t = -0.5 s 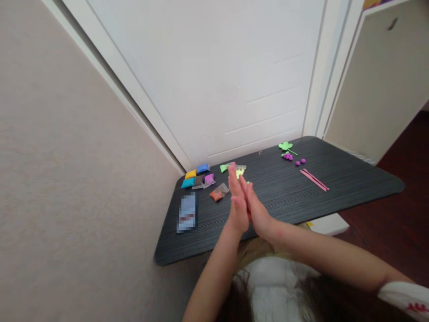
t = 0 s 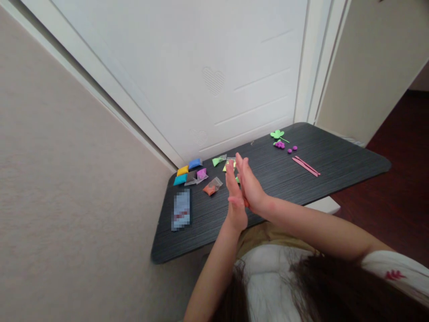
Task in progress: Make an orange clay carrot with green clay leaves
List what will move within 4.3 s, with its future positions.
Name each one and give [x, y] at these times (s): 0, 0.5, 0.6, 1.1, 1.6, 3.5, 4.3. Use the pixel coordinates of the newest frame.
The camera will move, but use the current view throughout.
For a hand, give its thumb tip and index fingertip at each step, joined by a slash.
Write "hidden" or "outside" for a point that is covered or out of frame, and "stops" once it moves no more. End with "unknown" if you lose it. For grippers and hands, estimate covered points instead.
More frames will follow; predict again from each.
orange clay roll: [246, 203] [241, 212] [241, 210] [241, 201] [239, 199] hidden hidden
right hand: [242, 166]/[232, 158] [241, 174]/[230, 169] [246, 168]/[236, 161] [247, 161]/[242, 158] [243, 206]/[235, 198] [218, 191]/[216, 170] [226, 176]/[222, 168]

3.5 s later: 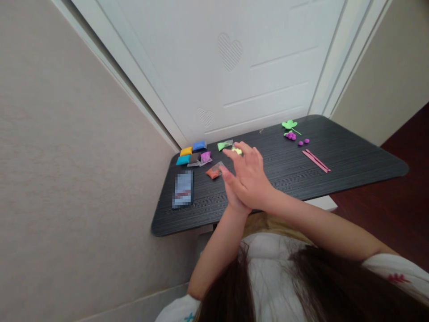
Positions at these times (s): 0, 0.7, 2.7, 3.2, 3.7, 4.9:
right hand: [226, 172]/[226, 150] [235, 159]/[231, 151] [232, 222]/[217, 186] [231, 218]/[219, 182] [231, 211]/[219, 176] [233, 164]/[226, 154]

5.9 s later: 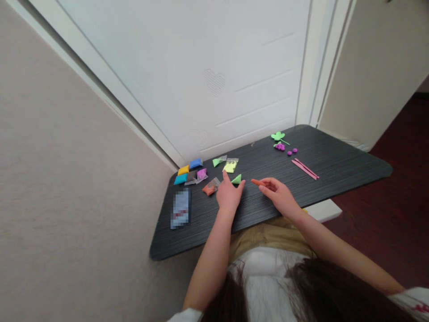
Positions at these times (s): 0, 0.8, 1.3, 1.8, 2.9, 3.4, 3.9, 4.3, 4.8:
orange clay roll: [258, 182] [259, 179] [260, 182] [259, 184] [242, 182] [242, 185] stops
green clay cone: [237, 180] [246, 181] [251, 184] [251, 184] [224, 173] [224, 174] [230, 176] [234, 178] [235, 179]
left hand: [243, 182]/[223, 171] [249, 189]/[242, 174] [251, 193]/[250, 179] [250, 191]/[249, 181] [217, 176]/[226, 172] [218, 177]/[223, 173] [225, 180]/[227, 172] [229, 183]/[230, 174] [229, 183]/[231, 174]
right hand: [261, 187]/[260, 184] [263, 183]/[262, 180] [260, 187]/[260, 181] [260, 188]/[259, 182] [247, 187]/[247, 183] [247, 190]/[247, 185] [248, 190]/[248, 184] [247, 190]/[247, 185] [245, 192]/[245, 187]

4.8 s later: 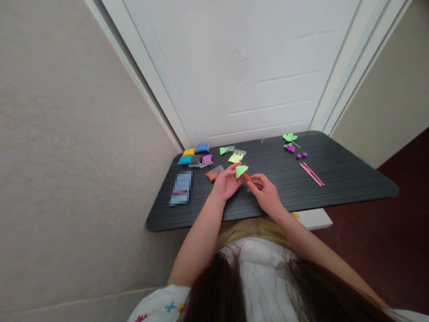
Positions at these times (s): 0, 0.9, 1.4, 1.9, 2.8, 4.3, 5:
orange clay roll: [248, 179] [247, 179] [246, 179] [245, 180] [241, 186] [243, 187] [254, 175]
green clay cone: [241, 170] [242, 172] [235, 184] [232, 181] [235, 183] [238, 185] [255, 165]
left hand: [236, 172]/[240, 164] [237, 172]/[242, 165] [236, 168]/[241, 166] [229, 168]/[233, 167] [236, 174]/[239, 170] [242, 170]/[247, 171] [250, 176]/[253, 173]
right hand: [251, 184]/[251, 180] [249, 184]/[251, 180] [250, 184]/[251, 181] [250, 185]/[247, 180] [245, 192]/[239, 184] [245, 192]/[240, 186] [257, 179]/[258, 176]

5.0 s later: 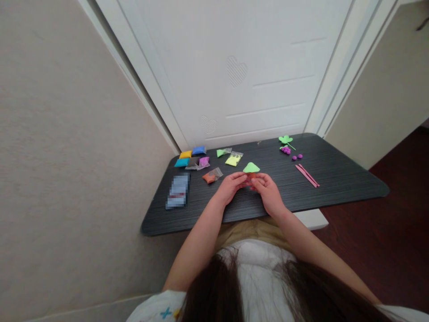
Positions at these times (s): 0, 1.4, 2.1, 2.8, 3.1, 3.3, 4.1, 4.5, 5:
orange clay roll: [251, 177] [239, 180] [236, 178] [243, 180] [245, 181] [247, 178] [246, 173] [245, 174] [236, 167]
green clay cone: [251, 167] [246, 176] [243, 176] [244, 176] [244, 176] [248, 172] [251, 170] [252, 169] [256, 173]
left hand: [247, 178]/[250, 175] [246, 183]/[246, 180] [237, 180]/[240, 177] [234, 173]/[237, 171] [235, 172]/[237, 169] [237, 174]/[238, 169] [246, 176]/[245, 175] [244, 174]/[244, 173] [232, 168]/[237, 171]
right hand: [254, 180]/[254, 177] [261, 179]/[260, 175] [248, 174]/[243, 170] [249, 172]/[244, 167] [257, 171]/[251, 166] [254, 176]/[249, 167] [253, 177]/[250, 167] [253, 176]/[252, 165] [256, 174]/[256, 166]

